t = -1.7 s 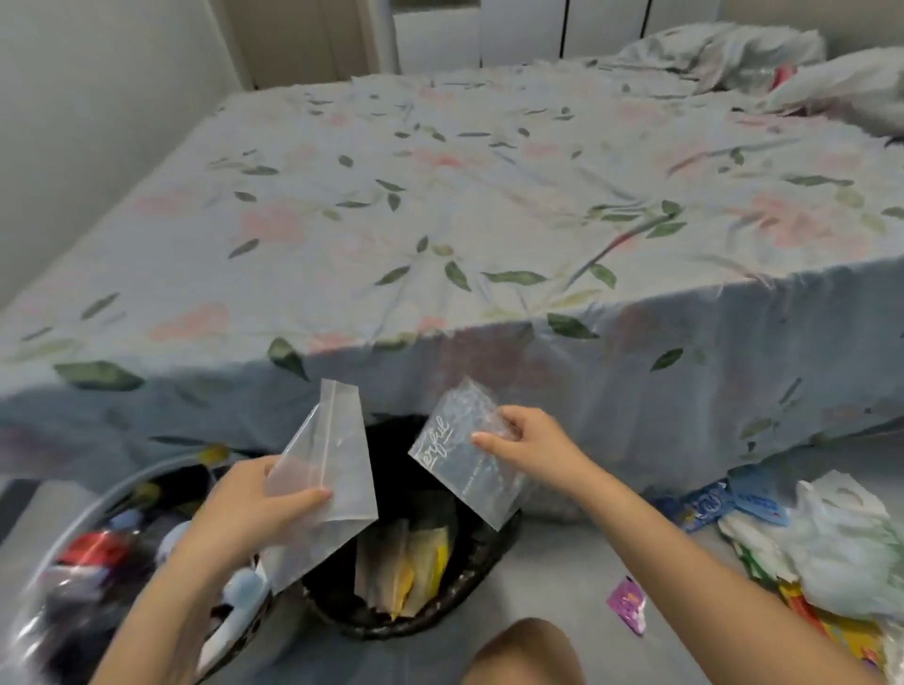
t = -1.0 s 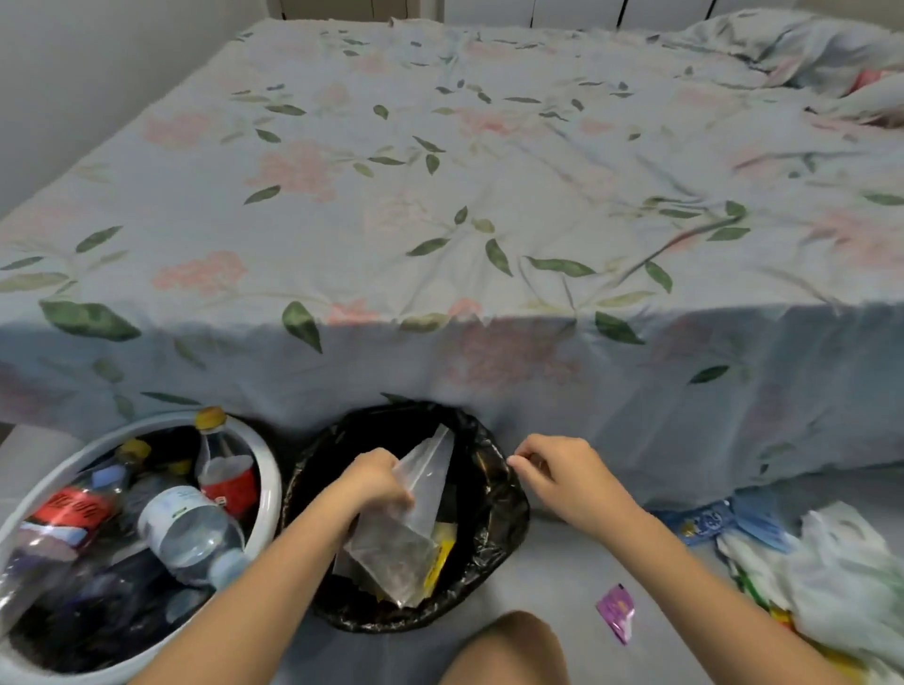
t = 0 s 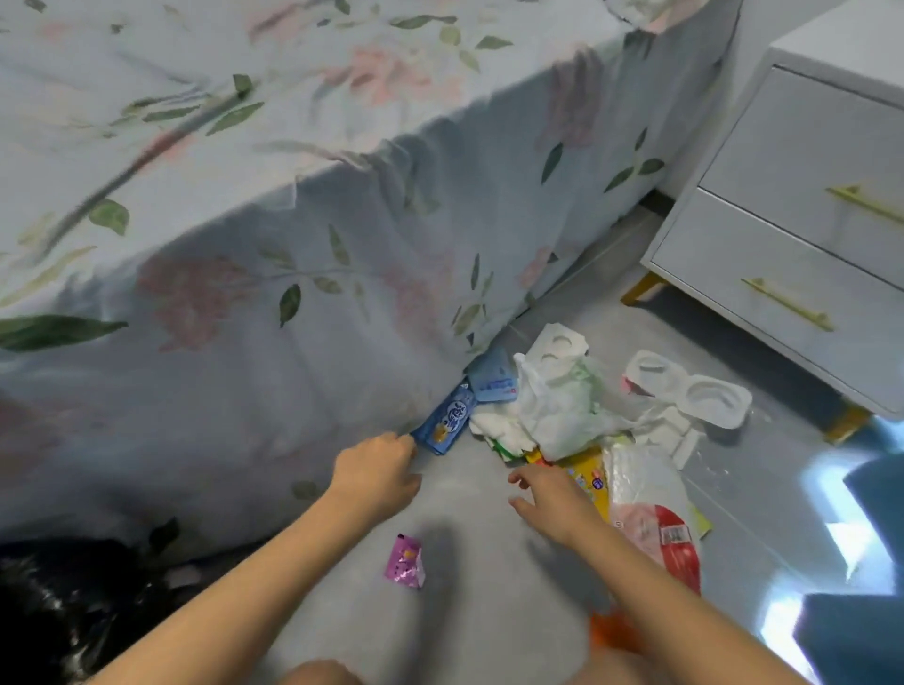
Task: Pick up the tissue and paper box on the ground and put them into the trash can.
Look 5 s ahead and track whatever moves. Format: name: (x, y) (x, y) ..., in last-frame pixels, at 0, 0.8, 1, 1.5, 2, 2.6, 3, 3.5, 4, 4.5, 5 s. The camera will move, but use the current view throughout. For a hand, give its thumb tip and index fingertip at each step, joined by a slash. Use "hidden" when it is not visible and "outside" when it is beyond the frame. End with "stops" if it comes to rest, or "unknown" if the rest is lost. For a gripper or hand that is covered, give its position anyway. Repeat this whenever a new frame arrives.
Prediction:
blue snack wrapper: (448, 418) (454, 421) (443, 450) (304, 519) outside outside outside hidden hidden hidden hidden
crumpled white tissue with green wrapper: (500, 428) (487, 433) (492, 462) (484, 471) outside outside outside outside stops
torn white paper scrap: hidden hidden hidden hidden (477, 470) (477, 470) (477, 470) (477, 470) (477, 470) (468, 461) (466, 487)
left hand: (417, 467)/(408, 451) (455, 428)/(439, 412) (440, 455)/(431, 450) (300, 534)/(279, 549) outside outside outside outside (388, 576)/(386, 532) (411, 537)/(417, 510) (408, 540)/(400, 540)
right hand: (509, 494)/(509, 476) (488, 438)/(497, 421) (500, 464)/(502, 456) (482, 479)/(498, 494) outside outside outside (280, 516)/(296, 501) (547, 483)/(543, 453) (467, 469)/(482, 444) (462, 485)/(470, 478)

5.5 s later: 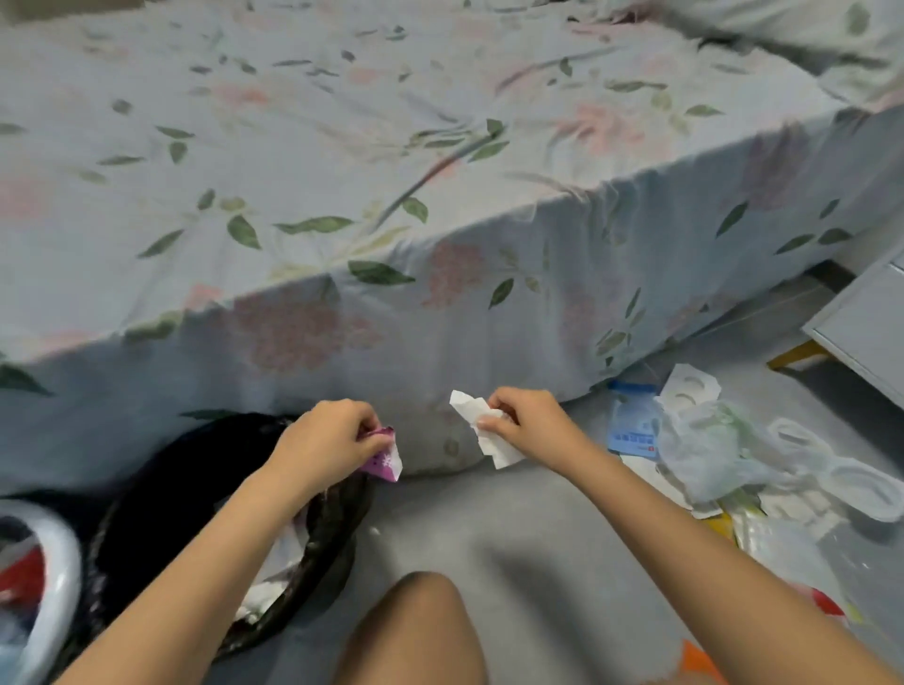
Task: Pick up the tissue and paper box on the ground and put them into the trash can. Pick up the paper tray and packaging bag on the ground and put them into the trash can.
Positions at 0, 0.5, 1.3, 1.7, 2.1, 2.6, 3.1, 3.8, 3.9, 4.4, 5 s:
small purple sachet: (381, 455) (171, 573) hidden hidden hidden hidden hidden hidden hidden hidden hidden
torn white paper scrap: (483, 428) (242, 505) hidden hidden hidden hidden hidden hidden hidden hidden hidden
white plastic bag with green print: (706, 449) (706, 449) (706, 449) (706, 449) (717, 463) (730, 450) (669, 389) outside (7, 539) outside outside
white two-cup plastic tray: (833, 469) (833, 469) (833, 469) (833, 469) (813, 461) (823, 464) (758, 443) (295, 466) (268, 500) (259, 559) hidden
left hand: (394, 434)/(377, 442) (178, 549)/(149, 562) (625, 424)/(612, 416) (728, 419)/(659, 388) (715, 460)/(686, 431) (724, 453)/(703, 439) (641, 400)/(635, 390) (97, 497)/(117, 495) (126, 503)/(116, 511) (182, 519)/(177, 493) (553, 454)/(541, 444)
right hand: (480, 420)/(491, 422) (228, 502)/(253, 479) (760, 405)/(760, 401) (854, 456)/(869, 451) (815, 451)/(836, 446) (823, 438)/(849, 453) (753, 398)/(766, 412) (273, 418)/(296, 427) (233, 435)/(255, 445) (304, 448)/(312, 443) (663, 469)/(667, 455)

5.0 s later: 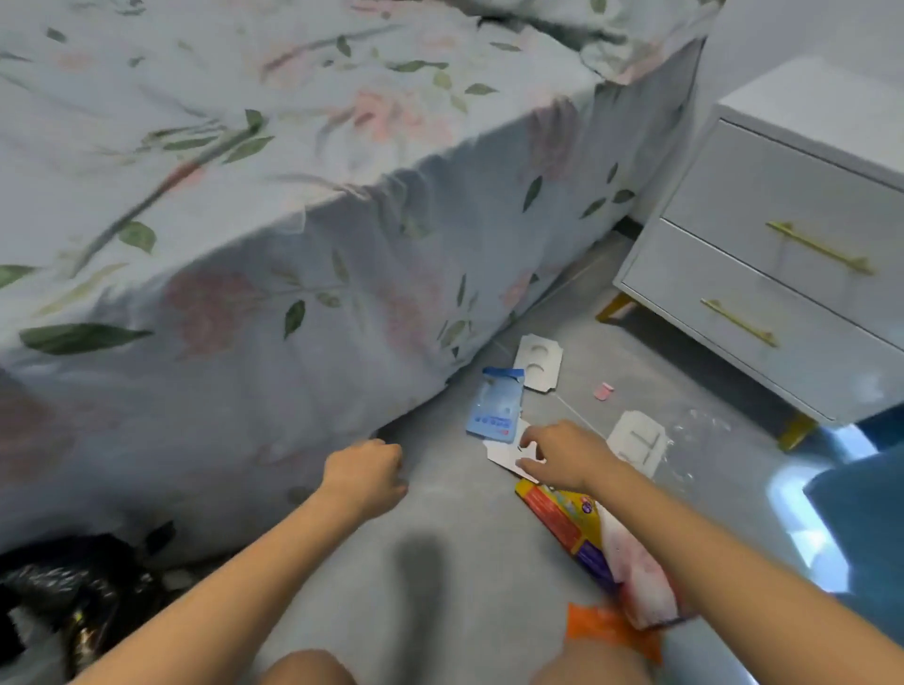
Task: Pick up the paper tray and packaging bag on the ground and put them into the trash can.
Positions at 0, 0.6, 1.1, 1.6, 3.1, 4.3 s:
light blue pouch: (496, 404) (506, 396) (508, 413) (476, 416) outside outside
flat white paper box with a hole: (511, 451) (528, 449) (526, 470) (528, 484) outside outside
left hand: (406, 477)/(394, 468) (518, 410)/(482, 393) (519, 428)/(495, 417) (486, 430)/(469, 423) outside (548, 365)/(519, 347)
right hand: (514, 459)/(518, 441) (525, 437)/(543, 416) (518, 458)/(533, 443) (527, 465)/(532, 458) outside/(25, 577) (629, 432)/(656, 406)

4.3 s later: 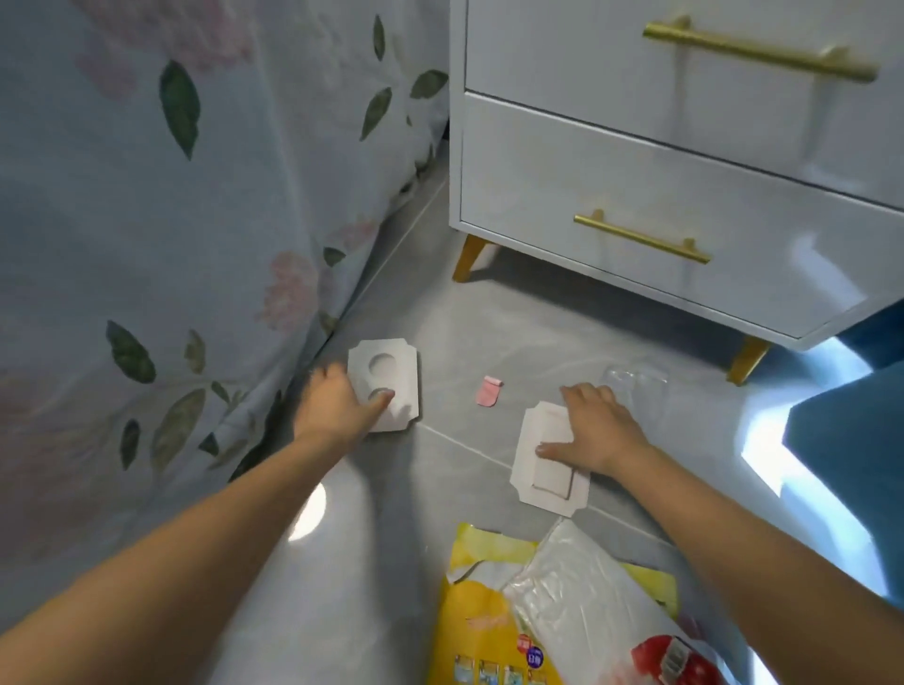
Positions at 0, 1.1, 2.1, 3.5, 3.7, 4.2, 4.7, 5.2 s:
white paper tray with round recesses: (383, 383) outside hidden hidden hidden hidden hidden hidden
white paper tray with square recesses: (552, 458) (329, 614) hidden hidden hidden hidden hidden hidden
small pink scrap: (489, 391) (489, 391) (489, 391) (489, 391) (489, 391) (486, 390) (508, 461) (513, 578)
large yellow packaging bag: (490, 621) (490, 621) (490, 621) (490, 621) (490, 621) (490, 621) (492, 675) outside
left hand: (388, 391)/(341, 374) outside unknown
right hand: (535, 449)/(562, 387) (320, 584)/(330, 575) unknown

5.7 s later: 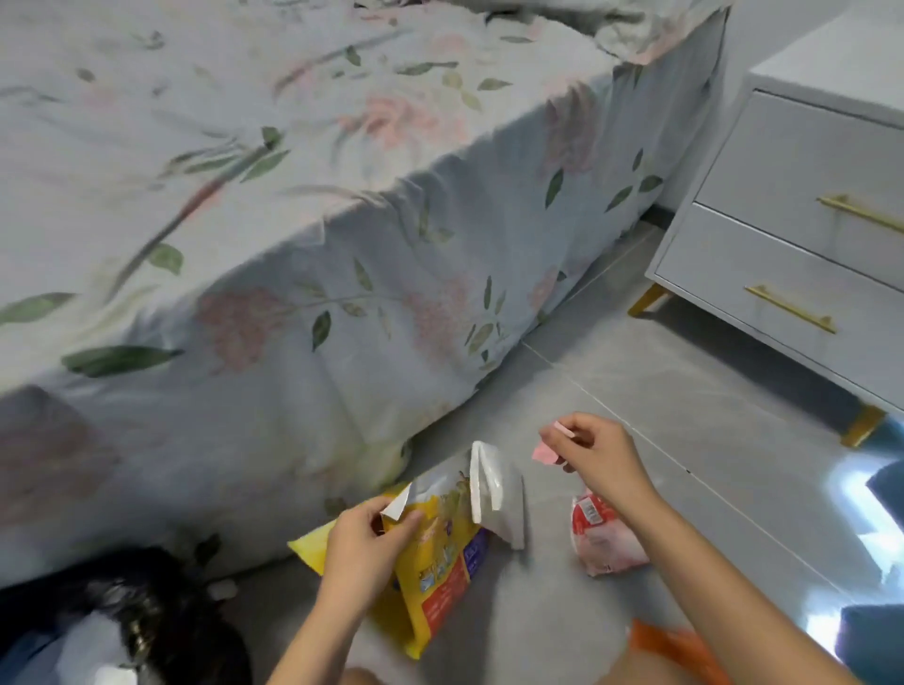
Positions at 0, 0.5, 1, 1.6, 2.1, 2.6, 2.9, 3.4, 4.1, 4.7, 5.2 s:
small pink scrap: (548, 448) (212, 561) outside outside outside hidden hidden hidden hidden hidden hidden
large yellow packaging bag: (424, 551) outside outside outside outside outside outside outside outside outside outside
left hand: (423, 511)/(422, 517) outside outside outside outside outside outside outside outside outside (245, 520)/(238, 506)
right hand: (543, 432)/(545, 443) (226, 506)/(219, 539) outside (335, 653)/(402, 630) outside/(82, 641) outside outside outside outside/(107, 641) outside/(74, 607) (369, 491)/(378, 495)

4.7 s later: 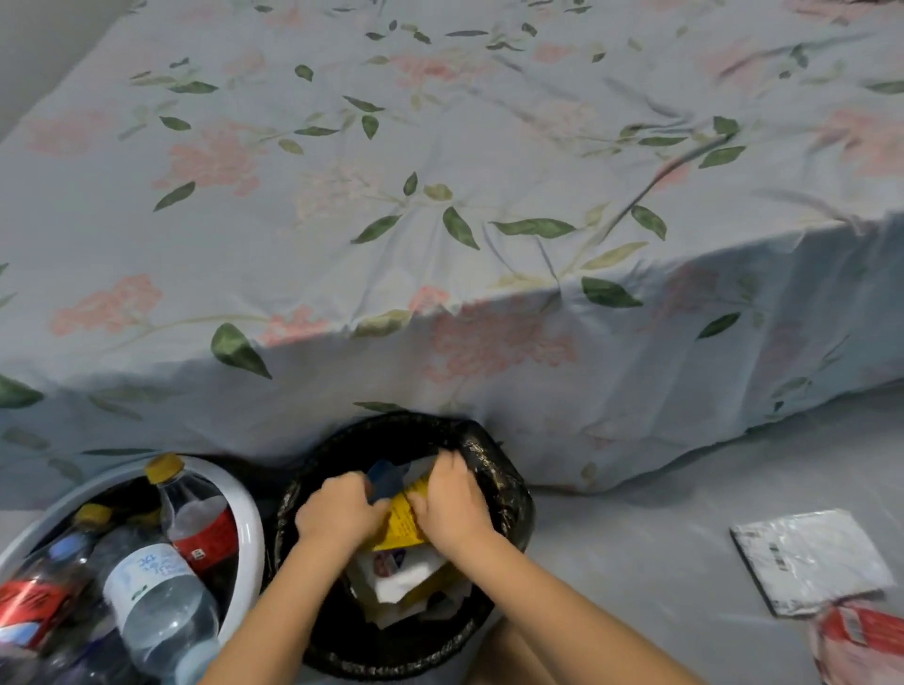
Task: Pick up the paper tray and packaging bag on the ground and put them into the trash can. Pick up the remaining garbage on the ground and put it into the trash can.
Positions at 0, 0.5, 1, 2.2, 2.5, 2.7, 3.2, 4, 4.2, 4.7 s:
large yellow packaging bag: (401, 530) (407, 497) (407, 497) (407, 497) (407, 497) (407, 497) (407, 497) hidden hidden hidden
white plastic mailer bag: (812, 559) (812, 559) (845, 561) (631, 478) (357, 505) (347, 517) (367, 518) hidden hidden hidden
red and pink plastic wrapper: (859, 644) (859, 644) (878, 655) (763, 533) (480, 514) (422, 551) (433, 580) hidden hidden hidden
left hand: (389, 499)/(370, 486) (632, 460)/(616, 444) (789, 566)/(765, 549) (616, 493)/(593, 480) (350, 519)/(320, 516) (354, 545)/(336, 523) (337, 517)/(310, 495) (836, 627)/(815, 597) (852, 673)/(834, 648) (787, 630)/(780, 617)
right hand: (415, 486)/(439, 444) (704, 487)/(698, 493) (869, 606)/(873, 600) (761, 506)/(764, 500) (475, 480)/(494, 469) (409, 516)/(432, 503) (441, 499)/(458, 477) outside outside outside

